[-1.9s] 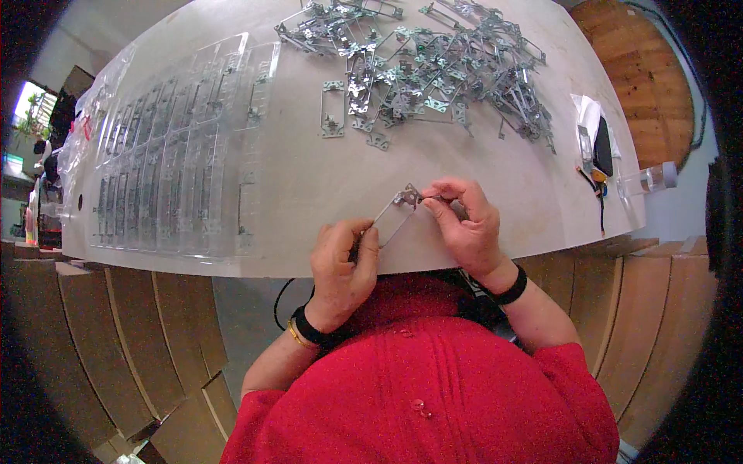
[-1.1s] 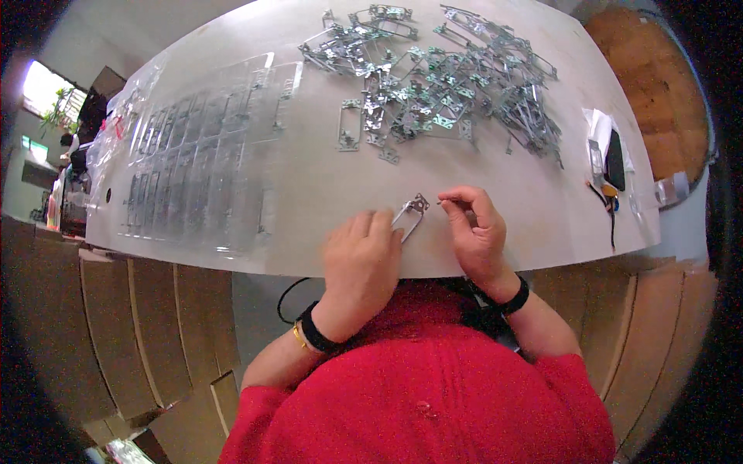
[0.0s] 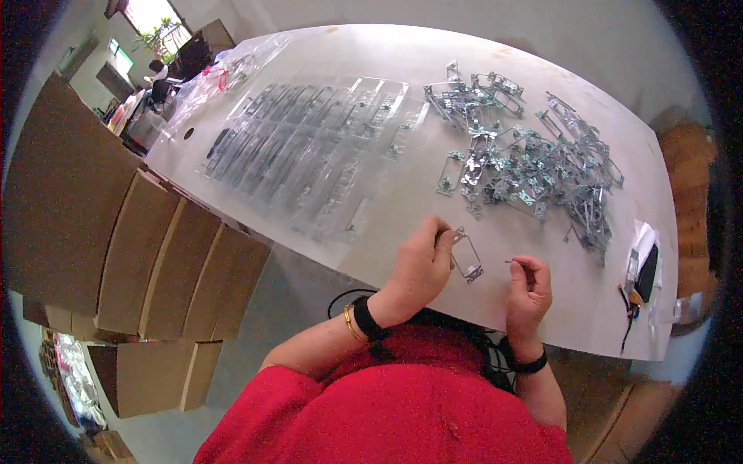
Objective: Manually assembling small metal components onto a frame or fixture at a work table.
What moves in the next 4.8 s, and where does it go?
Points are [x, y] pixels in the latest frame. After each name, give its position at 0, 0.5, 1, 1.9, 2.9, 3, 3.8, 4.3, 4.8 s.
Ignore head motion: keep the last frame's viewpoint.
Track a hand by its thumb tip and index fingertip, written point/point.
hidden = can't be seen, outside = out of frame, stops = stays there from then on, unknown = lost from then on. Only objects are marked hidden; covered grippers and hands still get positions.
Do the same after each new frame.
rectangular metal bracket: [466, 254] [450, 273] [454, 264] [456, 268] stops
small dark metal pin tool: [509, 262] [498, 267] [498, 266] [490, 266] stops
left hand: [452, 239]/[448, 238] [431, 264]/[428, 252] [433, 263]/[428, 254] [436, 270]/[434, 255] stops
right hand: [512, 266]/[516, 261] [506, 269]/[510, 264] [506, 269]/[514, 262] [495, 272]/[501, 264] [494, 271]/[500, 265] unknown

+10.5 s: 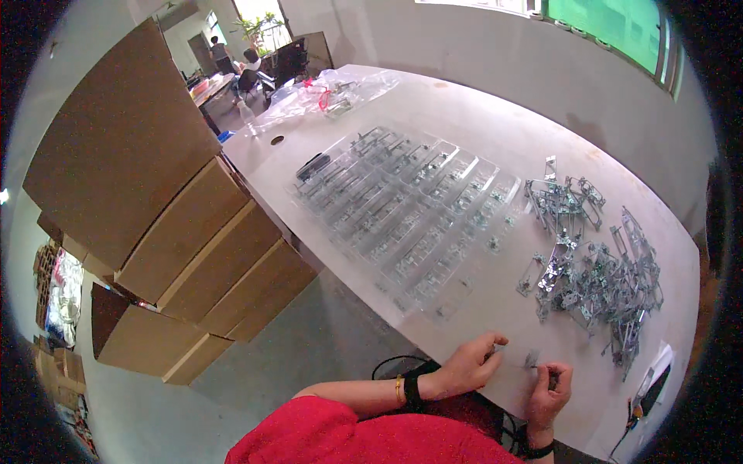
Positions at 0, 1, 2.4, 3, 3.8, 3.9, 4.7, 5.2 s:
rectangular metal bracket: [515, 354] [516, 347] [510, 358] [506, 361] [497, 311] [476, 271] hidden hidden
small dark metal pin tool: [535, 367] [545, 372] [556, 399] [553, 399] [550, 395] stops
left hand: [499, 355]/[505, 340] [488, 364]/[502, 346] [491, 376]/[501, 353] [485, 369]/[492, 358] [497, 312]/[494, 298] [483, 268]/[476, 255] [434, 170]/[428, 164] [435, 172]/[429, 168]
right hand: [543, 368]/[547, 370] [555, 371]/[557, 373] [564, 401]/[565, 401] [562, 401]/[564, 402] [557, 397]/[560, 397] stops

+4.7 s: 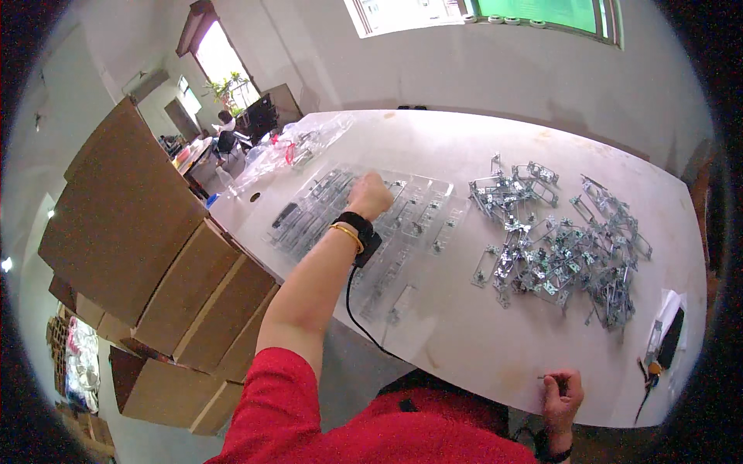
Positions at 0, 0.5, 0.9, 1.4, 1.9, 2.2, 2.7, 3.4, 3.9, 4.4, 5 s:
left hand: [380, 196]/[375, 192] [383, 198]/[379, 195] [393, 198]/[388, 194] [501, 336]/[505, 311] [501, 370]/[510, 326] [493, 378]/[505, 340] [478, 388]/[491, 353] [485, 391]/[497, 360] [483, 386]/[495, 355] stops

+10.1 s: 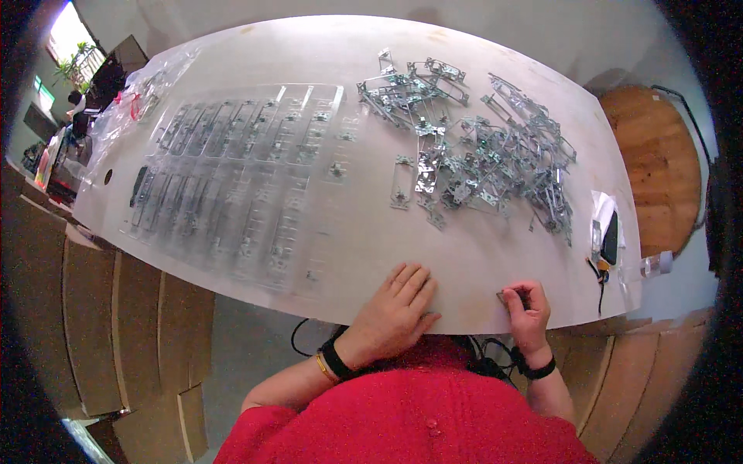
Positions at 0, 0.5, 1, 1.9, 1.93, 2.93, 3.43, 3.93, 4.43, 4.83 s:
small dark metal pin tool: [500, 293] [494, 263] [461, 207] [462, 261] [464, 268] [488, 283] [476, 270] stops
rectangular metal bracket: hidden hidden hidden [456, 229] [452, 239] [443, 282] stops
left hand: [435, 316]/[435, 282] [439, 316]/[437, 282] [440, 317]/[437, 283] [427, 311]/[427, 279] [425, 310]/[423, 278] [413, 277]/[417, 271] [419, 283]/[418, 270] [427, 299]/[424, 274] stops
right hand: [508, 292]/[512, 288] [504, 260]/[509, 255] [467, 202]/[476, 179] [474, 244]/[477, 240] [474, 256]/[477, 252] [497, 275]/[497, 274] [484, 267]/[486, 264] [477, 265]/[480, 258] [475, 267]/[480, 264] [481, 265]/[483, 261]

